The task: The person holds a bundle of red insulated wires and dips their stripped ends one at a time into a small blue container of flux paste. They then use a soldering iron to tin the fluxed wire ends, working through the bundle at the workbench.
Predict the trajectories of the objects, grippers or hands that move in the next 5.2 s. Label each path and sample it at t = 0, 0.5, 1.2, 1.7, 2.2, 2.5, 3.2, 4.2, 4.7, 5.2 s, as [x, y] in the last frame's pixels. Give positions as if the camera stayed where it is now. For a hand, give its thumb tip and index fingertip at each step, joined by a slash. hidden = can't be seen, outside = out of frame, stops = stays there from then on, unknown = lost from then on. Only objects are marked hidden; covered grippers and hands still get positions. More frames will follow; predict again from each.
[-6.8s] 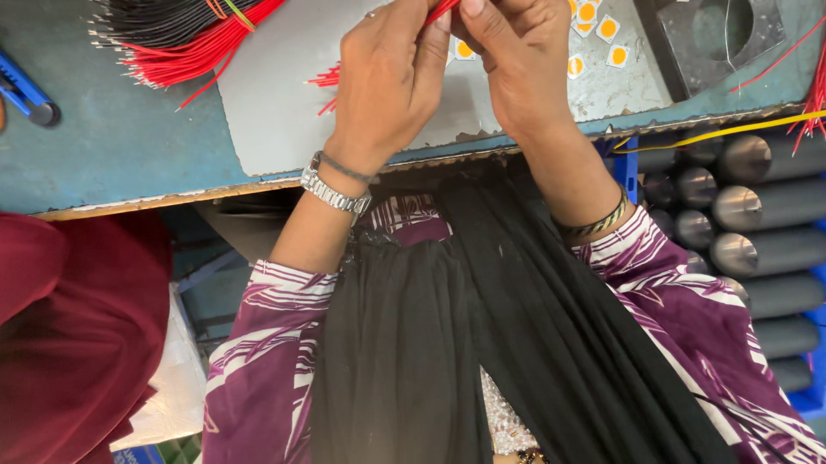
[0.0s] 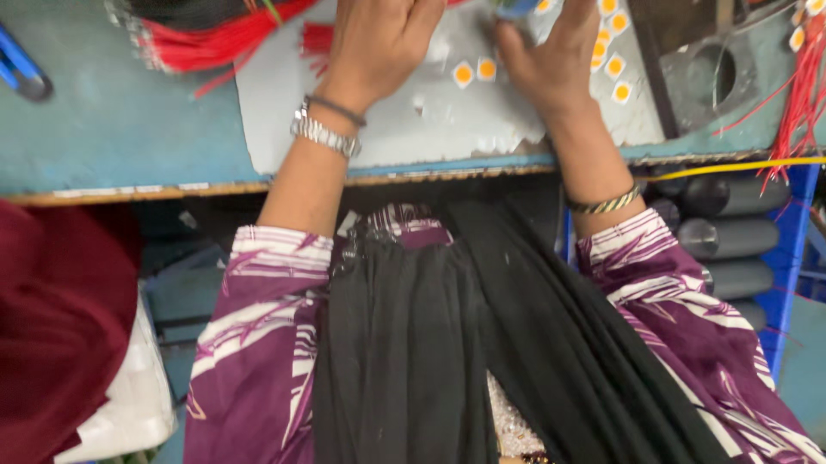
small blue flux container: hidden [498, 8] [482, 24] [507, 3] [497, 11] [495, 10] [486, 12] [471, 28] stops

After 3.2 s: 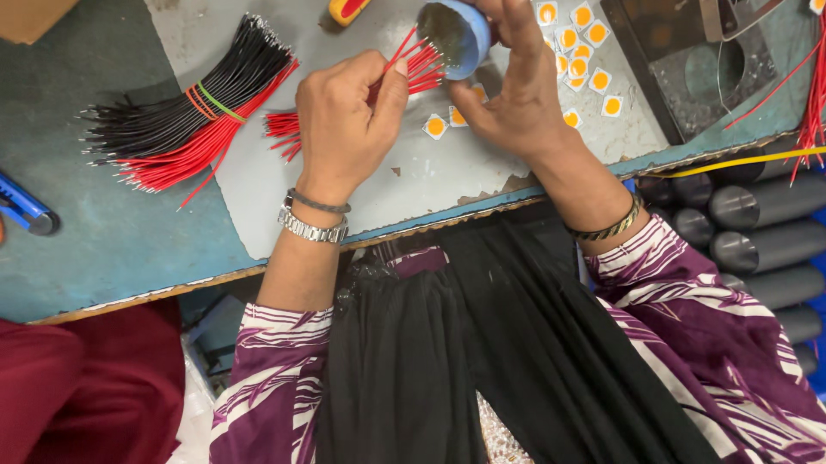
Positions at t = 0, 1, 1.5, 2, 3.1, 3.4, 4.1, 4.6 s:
small blue flux container: [453, 37] [440, 59] [440, 58] [437, 59] [464, 43] [465, 46] [457, 48] hidden
left hand: [403, 64]/[376, 95] [404, 70]/[377, 103] [403, 71]/[376, 103] [407, 69]/[379, 103] [403, 68]/[394, 73] [398, 73]/[388, 74] [389, 62]/[384, 60] [380, 75]/[365, 93]
right hand: [451, 71]/outside [443, 86]/[498, 30] [444, 88]/[499, 28] [443, 96]/[501, 22] [461, 71]/[529, 5] [462, 75]/[517, 15] [456, 75]/[503, 21] unknown

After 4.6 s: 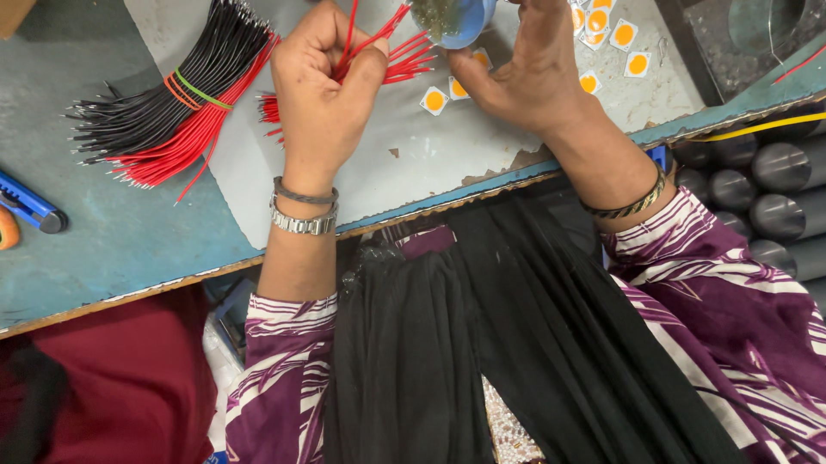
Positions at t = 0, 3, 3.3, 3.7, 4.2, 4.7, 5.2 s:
small bundle of red wires: [343, 80] [347, 76] [346, 73] [342, 78] [340, 80] [345, 71] [351, 64]
small blue flux container: hidden [470, 1] [466, 0] [456, 8] [446, 17] [457, 13] outside
left hand: [377, 43]/[362, 64] [379, 46]/[364, 56] [377, 43]/[362, 54] [370, 46]/[350, 67] [366, 60]/[347, 80] [377, 49]/[363, 47] [388, 37]/[372, 41]

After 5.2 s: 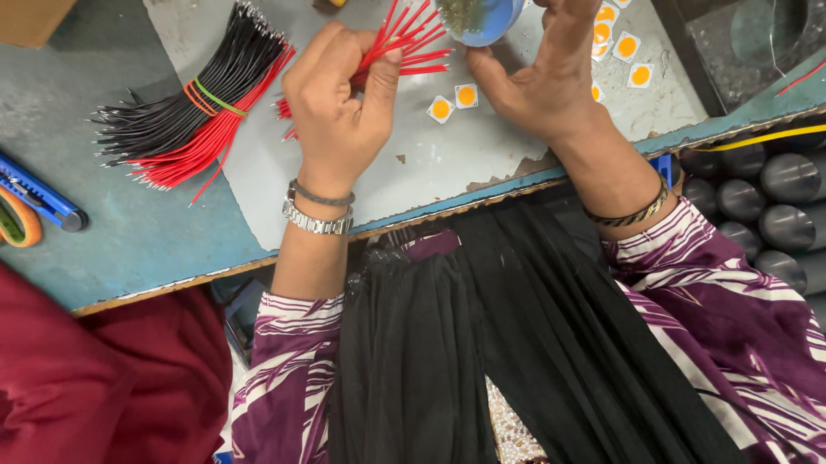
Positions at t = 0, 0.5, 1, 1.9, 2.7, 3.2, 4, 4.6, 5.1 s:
small bundle of red wires: [361, 73] [356, 78] [353, 81] [356, 85] [357, 85] [335, 75] [317, 67] [349, 84] [355, 91]
small blue flux container: [479, 10] [470, 11] [463, 18] [452, 30] [463, 14] [451, 34] [447, 43] [472, 15] [471, 13]
left hand: [397, 47]/[381, 52] [377, 63]/[378, 53] [383, 63]/[367, 83] [384, 74]/[366, 85] [382, 78]/[365, 87] [359, 69]/[356, 85] [337, 57]/[338, 73] [375, 70]/[373, 77] [388, 83]/[375, 80]
right hand: [472, 42]/outside [469, 42]/outside [466, 51]/outside [454, 65]/outside [465, 42]/outside [453, 58]/outside [452, 69]/[537, 13] [463, 54]/outside [461, 55]/outside

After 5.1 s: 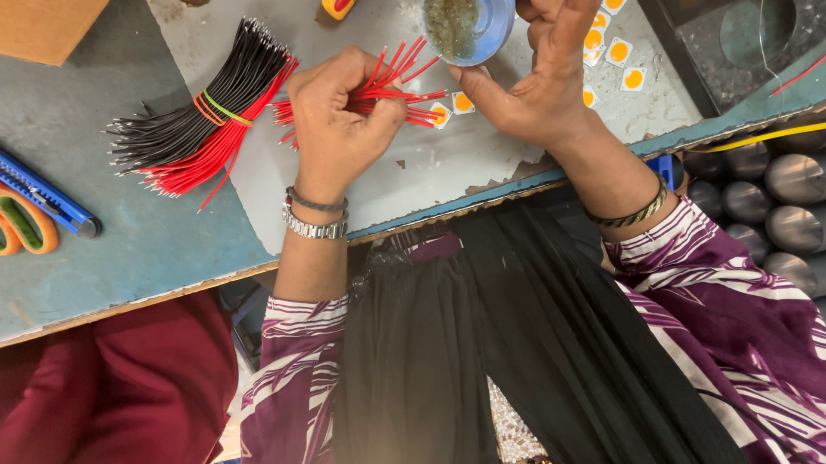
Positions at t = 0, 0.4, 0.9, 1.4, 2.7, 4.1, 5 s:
small blue flux container: [469, 23] [476, 14] [463, 26] [457, 34] [459, 31] [462, 32] [454, 43]
left hand: [389, 92]/[376, 89] [394, 99]/[381, 92] [380, 79]/[363, 82] [384, 78]/[349, 88] [390, 81]/[354, 93] [383, 75]/[377, 81] [388, 82]/[380, 88]

